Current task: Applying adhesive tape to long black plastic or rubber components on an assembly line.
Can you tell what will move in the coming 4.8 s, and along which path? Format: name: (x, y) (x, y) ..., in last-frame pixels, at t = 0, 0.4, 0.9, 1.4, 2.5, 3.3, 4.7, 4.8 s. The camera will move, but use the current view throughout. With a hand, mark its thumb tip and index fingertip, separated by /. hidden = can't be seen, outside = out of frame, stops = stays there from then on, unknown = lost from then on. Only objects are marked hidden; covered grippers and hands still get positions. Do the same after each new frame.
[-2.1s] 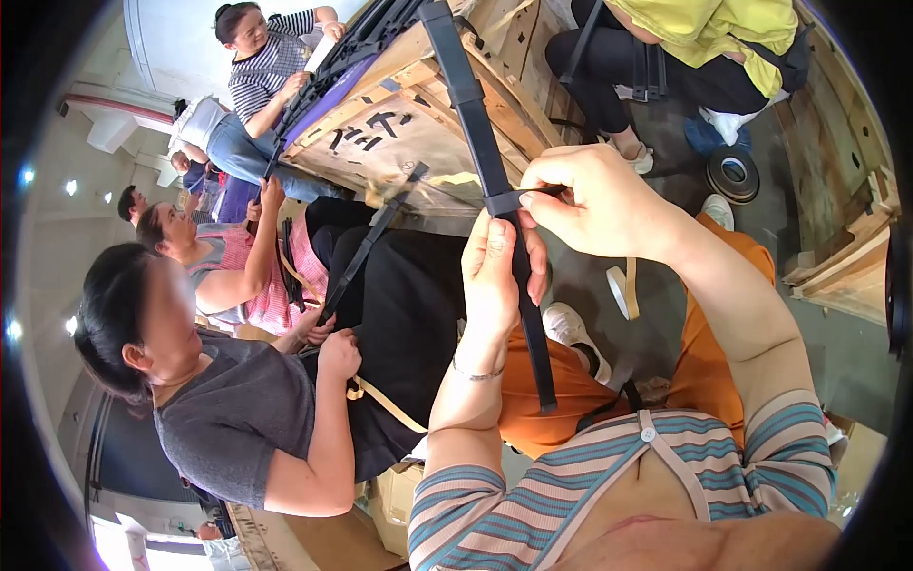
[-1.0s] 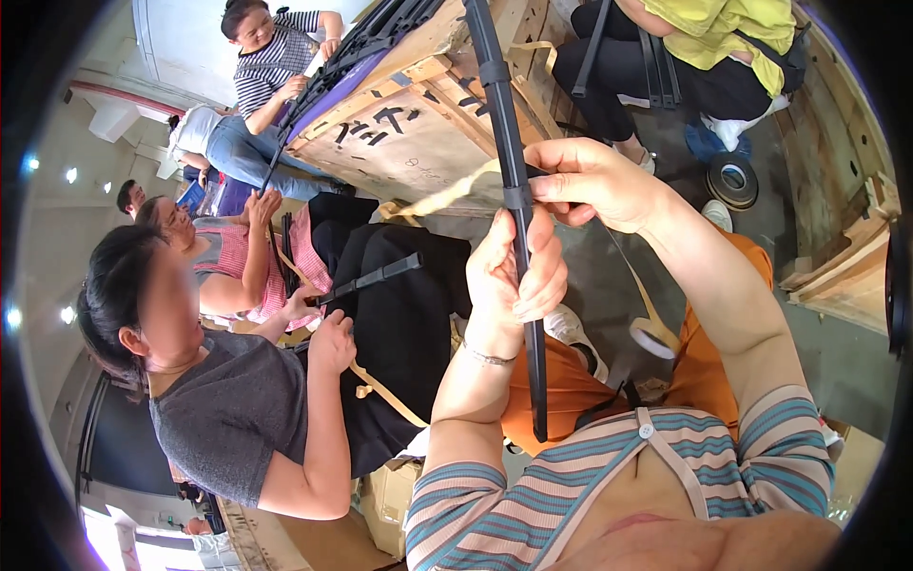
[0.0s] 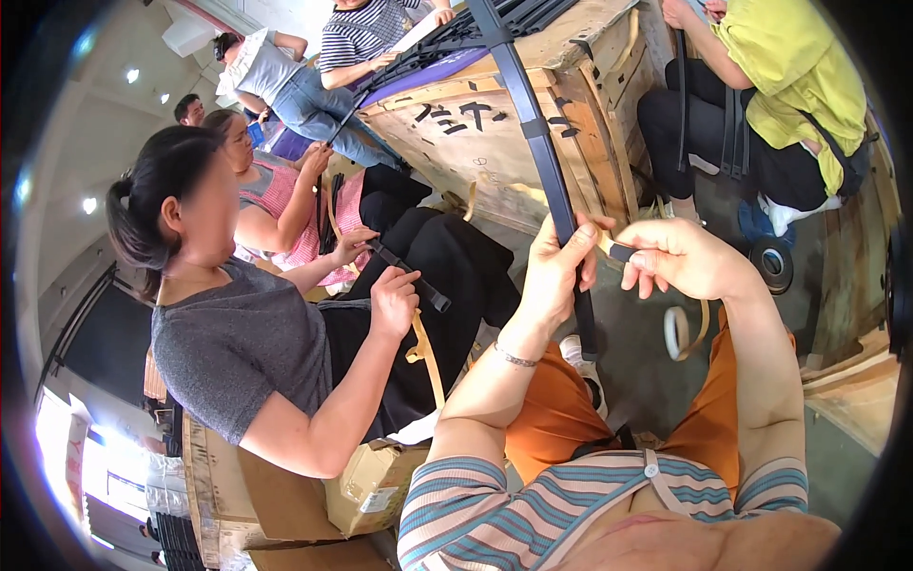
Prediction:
long black plastic strip: (544, 154) (569, 172) (571, 175) (601, 190) (603, 197) stops
roll of black tape with yellow backing: (678, 333) (628, 374) (670, 350) (672, 342) (666, 354) (675, 344) (676, 364) (669, 358)
left hand: (591, 220)/(588, 225) (602, 230)/(600, 235) (595, 236)/(603, 232) (599, 251)/(619, 249) (596, 258)/(617, 261) (606, 264)/(623, 257) (605, 270)/(622, 268) (604, 270)/(623, 267)
right hand: (633, 257)/(617, 256) (619, 258)/(626, 262) (636, 217)/(636, 224) (625, 237)/(628, 244) (619, 254)/(631, 255) (624, 250)/(633, 253) (617, 256)/(629, 262) (614, 256)/(630, 260)

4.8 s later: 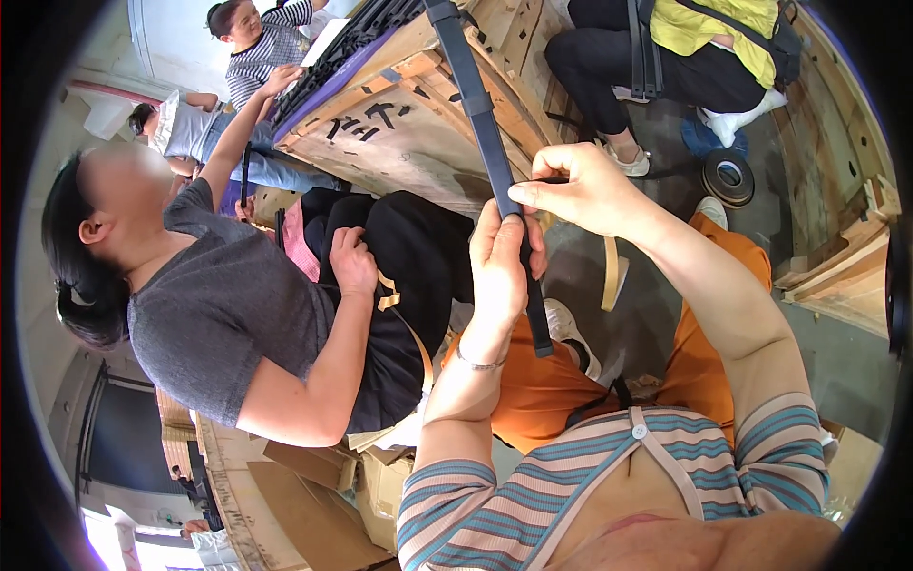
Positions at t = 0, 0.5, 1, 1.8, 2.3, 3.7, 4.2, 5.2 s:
long black plastic strip: (492, 147) (513, 127) (469, 129) (460, 126) (439, 119) (416, 125) (421, 125) (466, 125)
roll of black tape with yellow backing: (613, 283) (615, 276) (602, 277) (596, 243) (597, 229) (588, 210) (598, 213) (577, 234)
left hand: (513, 213)/(531, 205) (536, 214)/(537, 212) (494, 194)/(491, 198) (456, 184)/(497, 192) (448, 174)/(468, 176) (430, 186)/(481, 199) (439, 179)/(469, 181) (468, 184)/(500, 207)
right hand: (519, 197)/(539, 196) (524, 194)/(523, 198) (527, 173)/(534, 179) (520, 156)/(534, 169) (524, 140)/(540, 157) (528, 138)/(549, 153) (536, 139)/(543, 145) (500, 188)/(497, 168)

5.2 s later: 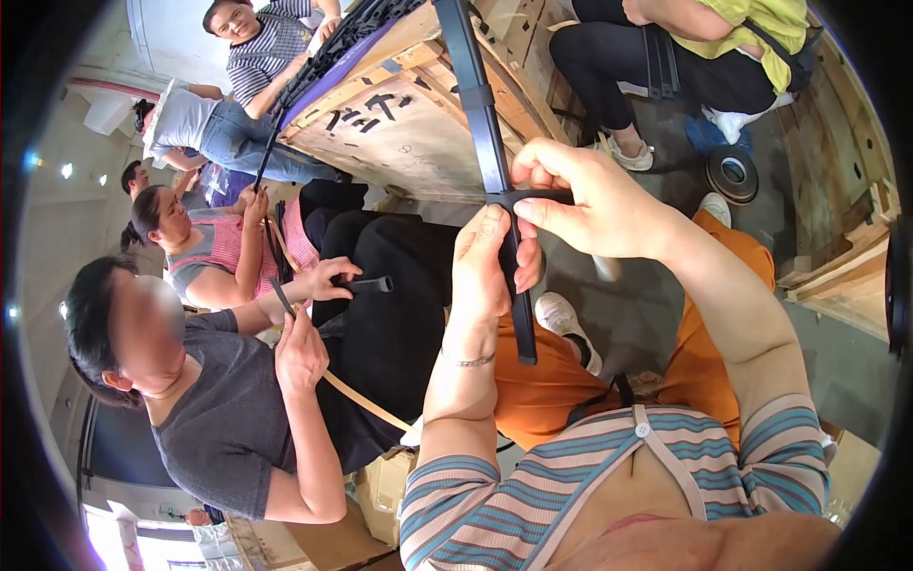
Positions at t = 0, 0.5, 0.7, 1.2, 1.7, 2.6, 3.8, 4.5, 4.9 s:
long black plastic strip: (488, 137) (498, 138) (501, 138) (500, 138) (596, 154) (510, 132) (473, 114) (472, 101) (475, 99)
roll of black tape with yellow backing: (606, 266) (645, 278) (667, 274) (647, 284) (617, 245) (628, 331) (609, 268) (637, 261) (598, 280)
left hand: (490, 203)/(525, 229) (500, 202)/(517, 214) (503, 203)/(531, 227) (504, 200)/(538, 242) (562, 231)/(571, 293) (503, 199)/(519, 258) (534, 196)/(531, 188) (508, 197)/(506, 201) (534, 203)/(532, 207)
right hand: (527, 212)/(523, 187) (545, 208)/(541, 192) (547, 209)/(548, 197) (540, 202)/(544, 208) (543, 193)/(543, 189) (549, 181)/(524, 165) (563, 176)/(542, 181) (560, 195)/(544, 176) (542, 203)/(533, 216)

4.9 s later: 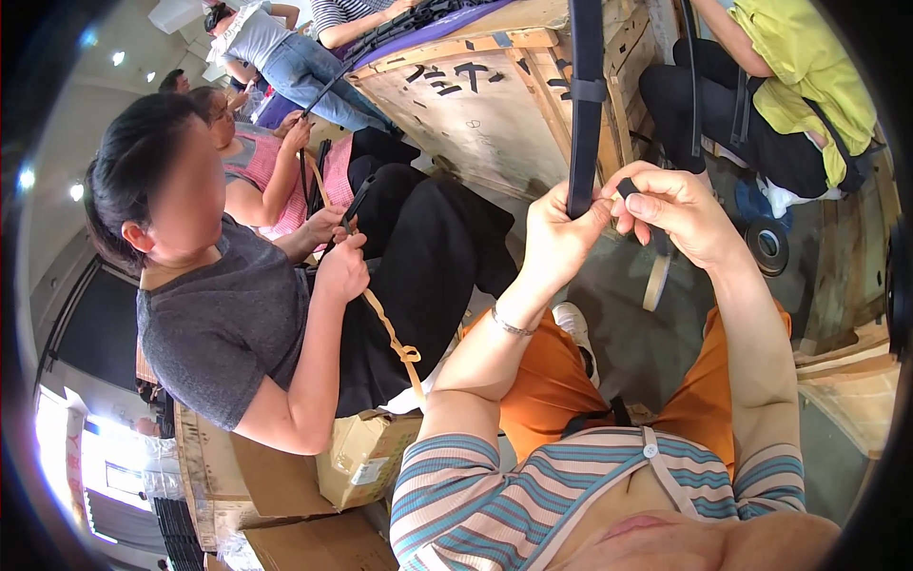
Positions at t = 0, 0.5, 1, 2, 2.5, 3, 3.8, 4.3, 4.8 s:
long black plastic strip: (588, 91) (569, 125) (595, 130) (603, 130) (605, 133) (616, 130) (651, 132) (615, 87) (604, 56)
roll of black tape with yellow backing: (658, 283) (703, 267) (686, 259) (677, 259) (689, 258) (679, 266) (687, 261) stops
left hand: (611, 200)/(608, 203) (557, 176)/(599, 175) (570, 181)/(603, 207) (576, 188)/(609, 209) (578, 190)/(609, 208) (594, 200)/(616, 219) (616, 222)/(595, 205) (581, 200)/(577, 194) (580, 197)/(582, 207)
right hand: (630, 199)/(615, 209) (622, 185)/(626, 205) (615, 190)/(629, 207) (612, 193)/(619, 203) (609, 191)/(620, 204) (614, 198)/(626, 208) (620, 167)/(631, 188) (632, 187)/(644, 196) (620, 198)/(631, 193)

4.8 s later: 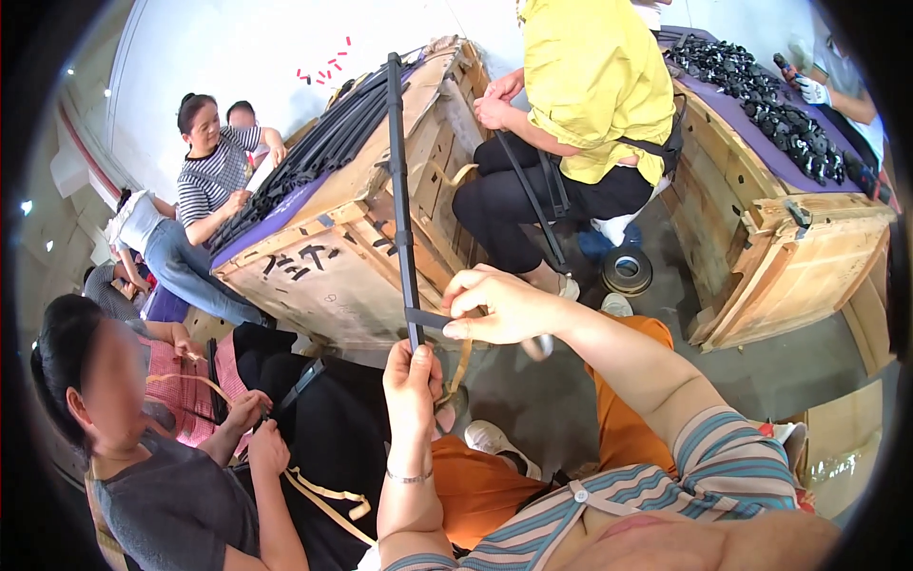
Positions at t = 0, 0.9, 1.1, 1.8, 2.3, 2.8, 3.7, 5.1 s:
long black plastic strip: (402, 214) (427, 255) (434, 252) (421, 246) (430, 241) (443, 244) (390, 284) (430, 261)
roll of black tape with yellow backing: (536, 345) (534, 292) (540, 288) (489, 345) hidden hidden hidden (485, 351)
left hand: (422, 342)/(428, 348) (426, 345)/(446, 351) (428, 343)/(453, 351) (429, 350)/(456, 364) (443, 350)/(416, 346) (439, 348)/(414, 340) (405, 350)/(421, 351) (417, 369)/(452, 382)
right hand: (452, 328)/(461, 319) (444, 321)/(458, 327) (451, 318)/(462, 324) (438, 325)/(448, 326) (426, 329)/(431, 326) (433, 328)/(441, 325) (444, 326)/(461, 324) (446, 343)/(467, 340)

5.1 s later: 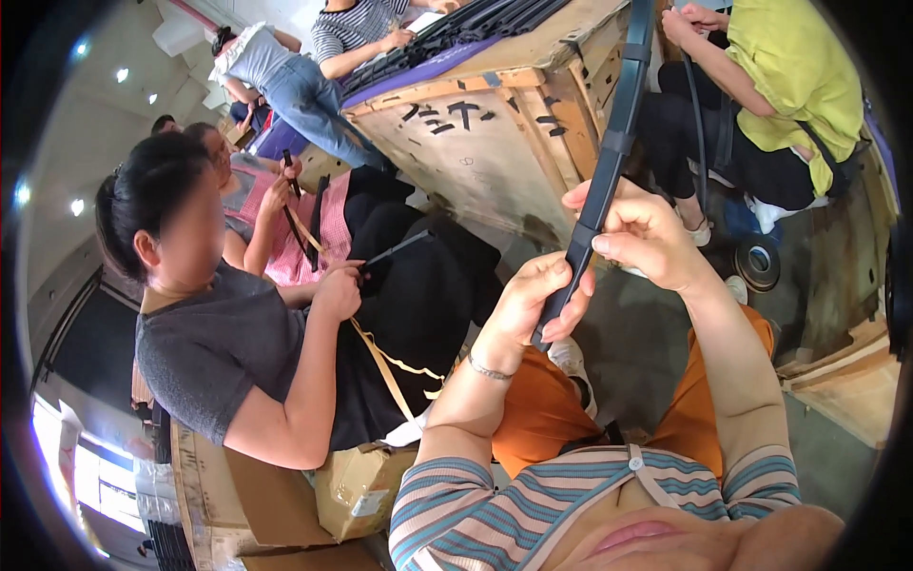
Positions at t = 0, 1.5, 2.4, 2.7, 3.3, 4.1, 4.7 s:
long black plastic strip: (613, 148) (577, 121) (578, 154) (596, 148) (474, 12) (455, 13) hidden
roll of black tape with yellow backing: (636, 270) (629, 320) (621, 318) (631, 314) (682, 299) (684, 283) (697, 284)
left hand: (558, 259)/(586, 287) (564, 236)/(594, 263) (555, 237)/(577, 279) (559, 241)/(578, 280) (453, 73)/(438, 86) (485, 38)/(484, 41) (495, 25)/(490, 21)
right hand: (600, 242)/(621, 249) (578, 227)/(586, 239) (594, 214)/(564, 180) (587, 215)/(559, 188) (610, 237)/(604, 227) (648, 253)/(637, 228) (672, 261)/(662, 237)

